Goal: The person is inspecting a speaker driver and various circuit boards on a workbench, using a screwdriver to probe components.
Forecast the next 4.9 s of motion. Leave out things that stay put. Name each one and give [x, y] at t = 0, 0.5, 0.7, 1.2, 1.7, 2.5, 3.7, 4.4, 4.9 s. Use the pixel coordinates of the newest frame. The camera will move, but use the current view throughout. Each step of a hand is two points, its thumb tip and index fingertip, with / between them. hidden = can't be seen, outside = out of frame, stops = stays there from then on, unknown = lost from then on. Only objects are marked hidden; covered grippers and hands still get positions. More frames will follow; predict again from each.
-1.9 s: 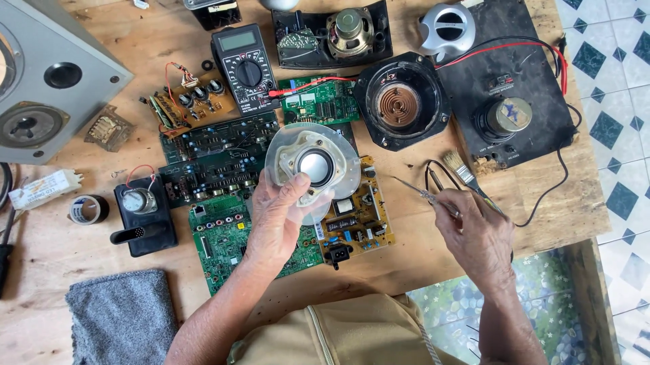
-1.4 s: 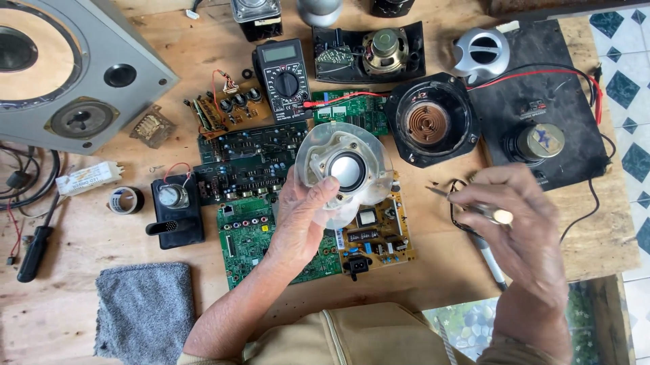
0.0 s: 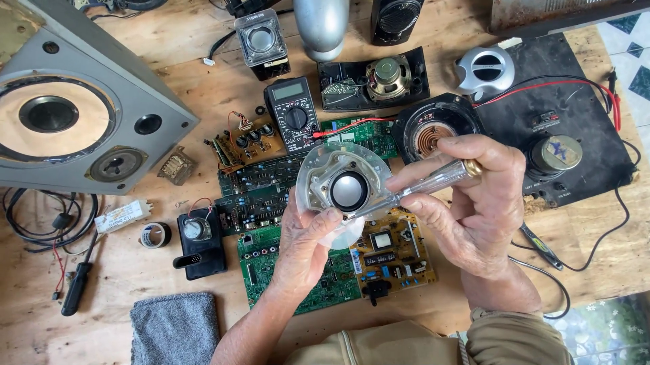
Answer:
clear-handled tester screwdriver with brass cap: [416, 190] [413, 189] [414, 190] [420, 195] [433, 190] [424, 181] [394, 216] stops
left hand: [336, 214]/[320, 171] [337, 214]/[320, 180] [337, 214]/[321, 177] [349, 221]/[327, 171] [347, 219]/[329, 169] [349, 218]/[330, 167] [328, 205]/[314, 170] stops
right hand: [411, 201]/[450, 153] [407, 201]/[443, 153] [404, 201]/[440, 155] [406, 207]/[444, 161] [420, 196]/[472, 156] [410, 190]/[412, 171] [395, 223]/[396, 212] [385, 225]/[397, 209] [378, 216]/[401, 204]

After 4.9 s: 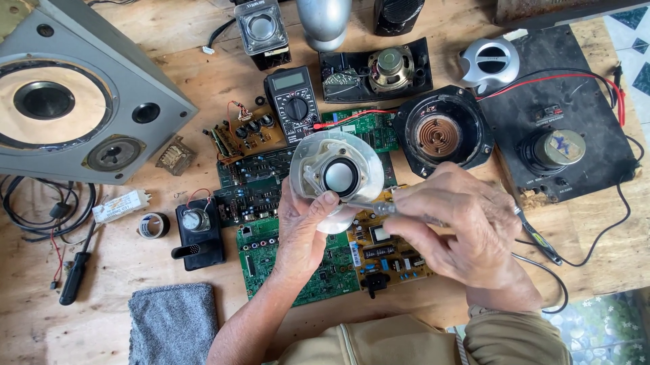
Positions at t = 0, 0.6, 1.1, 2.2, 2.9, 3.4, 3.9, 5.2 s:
small speaker driver in clear plastic housing: [338, 178] [338, 177] [337, 178] [325, 175] [327, 176] [338, 178] [334, 183] [343, 202]
clear-handled tester screwdriver with brass cap: [394, 211] [391, 208] [383, 212] [369, 221] [392, 205] [550, 188] [494, 209] [445, 213]
left hand: [332, 198]/[314, 166] [332, 198]/[313, 167] [332, 198]/[311, 167] [315, 189]/[298, 164] [317, 194]/[301, 160] [334, 204]/[313, 156] [342, 205]/[314, 160] [339, 236]/[316, 178]
right hand: [381, 208]/[405, 197] [406, 219]/[386, 201] [385, 227]/[386, 207] [365, 228]/[377, 211] [402, 220]/[395, 193] [515, 177]/[515, 154] [457, 199]/[456, 195] [407, 220]/[408, 214]

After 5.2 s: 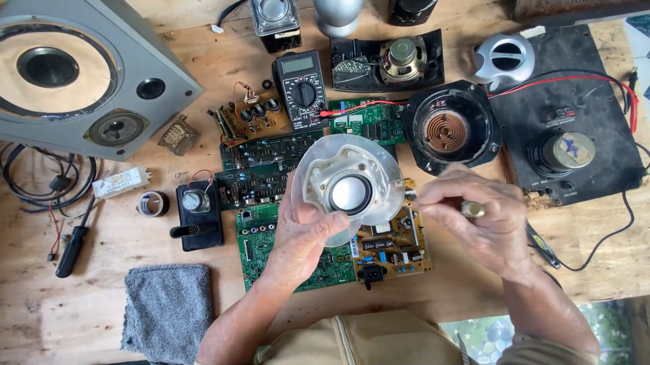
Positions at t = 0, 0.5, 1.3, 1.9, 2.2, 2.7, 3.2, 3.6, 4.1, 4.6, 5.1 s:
small speaker driver in clear plastic housing: [348, 189] [342, 193] [336, 164] [303, 135] [304, 136] [316, 142] stops
clear-handled tester screwdriver with brass cap: [452, 205] [420, 203] [403, 151] [381, 148] [375, 153] [389, 154] [388, 156] [385, 159] [387, 154] [387, 157] [394, 154]
left hand: [343, 222]/[323, 163] [344, 227]/[313, 171] [351, 185]/[308, 134] [299, 144]/[282, 118] [305, 147]/[287, 124] [319, 156]/[292, 127] [317, 153]/[292, 128] [321, 154]/[293, 128] [320, 154]/[293, 129] [321, 156]/[293, 129] [302, 157]/[288, 126]
right hand: [413, 210]/[414, 204] [380, 214]/[376, 200] [364, 167]/[373, 163] [330, 143]/[328, 137] [331, 142]/[332, 142] [342, 148]/[343, 149] [342, 149]/[341, 150] [338, 147]/[341, 147] [343, 147]/[341, 148] [346, 154]/[343, 145] [366, 169]/[367, 150]

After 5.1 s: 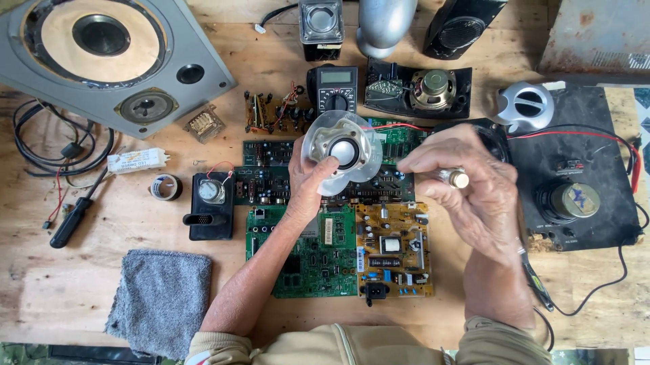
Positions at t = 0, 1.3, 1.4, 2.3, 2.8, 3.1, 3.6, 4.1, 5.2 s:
clear-handled tester screwdriver with brass cap: [445, 176] [411, 157] [412, 157] [407, 154] [393, 177] [390, 183] [393, 178] [398, 174] [391, 176]
right hand: [416, 187]/[416, 169] [401, 156]/[404, 149] [401, 155]/[405, 148] [392, 152]/[429, 124] [393, 182]/[390, 168] [395, 200]/[388, 185] [389, 188]/[397, 173] [384, 182]/[397, 159] [383, 183]/[376, 173]

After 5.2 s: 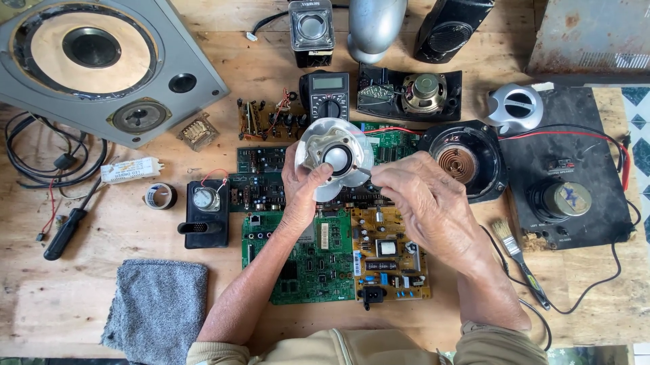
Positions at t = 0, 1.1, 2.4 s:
small speaker driver in clear plastic housing: [335, 158] [354, 177] [247, 1]
clear-handled tester screwdriver with brass cap: [386, 179] [405, 151] [329, 40]
left hand: [337, 167]/[314, 141] [344, 204]/[325, 143] [187, 11]/outside
right hand: [378, 187]/[370, 176] [388, 155]/[389, 156] outside

